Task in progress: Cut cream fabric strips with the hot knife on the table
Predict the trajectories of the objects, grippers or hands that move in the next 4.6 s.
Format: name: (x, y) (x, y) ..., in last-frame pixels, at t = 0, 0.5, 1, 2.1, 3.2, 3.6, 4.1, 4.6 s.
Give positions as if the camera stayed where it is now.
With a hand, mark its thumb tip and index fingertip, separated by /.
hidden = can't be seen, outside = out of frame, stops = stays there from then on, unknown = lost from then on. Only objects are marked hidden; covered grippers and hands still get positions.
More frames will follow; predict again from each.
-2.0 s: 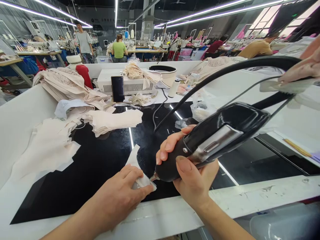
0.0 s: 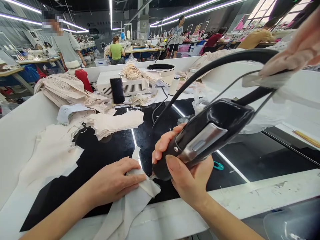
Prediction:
black electric hot knife: (204, 137) (193, 129) (186, 126) (194, 138) (176, 127) (179, 123) (173, 126) (180, 125)
cream fabric piece: (134, 197) (134, 195) (135, 193) (141, 200) (143, 197) (145, 194) (143, 197) (145, 186)
left hand: (137, 183)/(146, 179) (137, 182)/(147, 179) (135, 181)/(147, 178) (134, 175)/(145, 177) (137, 183)/(145, 179) (139, 182)/(146, 177) (136, 183)/(146, 178) (135, 177)/(145, 170)
right hand: (167, 153)/(179, 134) (161, 142)/(172, 126) (155, 137)/(168, 124) (152, 152)/(173, 132) (148, 137)/(162, 130) (152, 130)/(164, 121) (146, 134)/(160, 123) (155, 131)/(166, 124)

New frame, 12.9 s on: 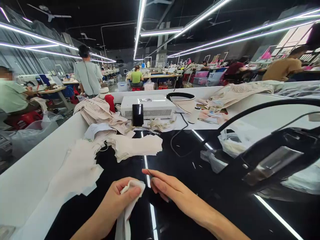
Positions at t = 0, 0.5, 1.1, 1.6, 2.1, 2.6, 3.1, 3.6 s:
cream fabric piece: (126, 212) (124, 213) (123, 214) (123, 213) (123, 217) (122, 218) (124, 221) (124, 221)
teal thread snips: (152, 177) (148, 186) (146, 188) (146, 188) (145, 188) (143, 188) stops
left hand: (144, 185)/(144, 191) (143, 183)/(142, 189) (143, 184)/(141, 193) (142, 185)/(142, 193) (141, 186)/(142, 193) (141, 186)/(142, 195) (142, 190)/(143, 198) (143, 190)/(143, 199)
right hand: (152, 173)/(141, 173) (146, 187)/(138, 188) (145, 187)/(138, 192) (145, 187)/(143, 200) (145, 187)/(144, 201) (144, 188)/(145, 202) stops

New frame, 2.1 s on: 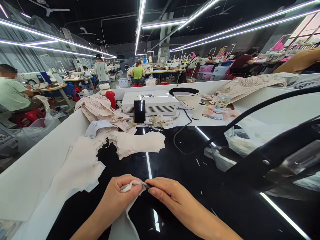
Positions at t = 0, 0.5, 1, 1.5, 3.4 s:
cream fabric piece: (125, 215) (123, 216) (126, 218) (126, 219) (140, 198)
teal thread snips: (147, 186) (145, 186) (147, 188) (146, 188) (219, 217)
left hand: (143, 184)/(144, 191) (143, 184)/(144, 193) (145, 188)/(145, 196) (145, 188)/(145, 197) (142, 175)/(140, 178)

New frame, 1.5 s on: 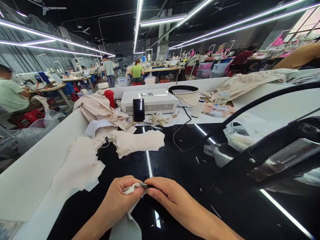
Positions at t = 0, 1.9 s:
cream fabric piece: (127, 217) (140, 196)
teal thread snips: (146, 186) (219, 213)
left hand: (146, 186)/(146, 195) (142, 173)/(140, 176)

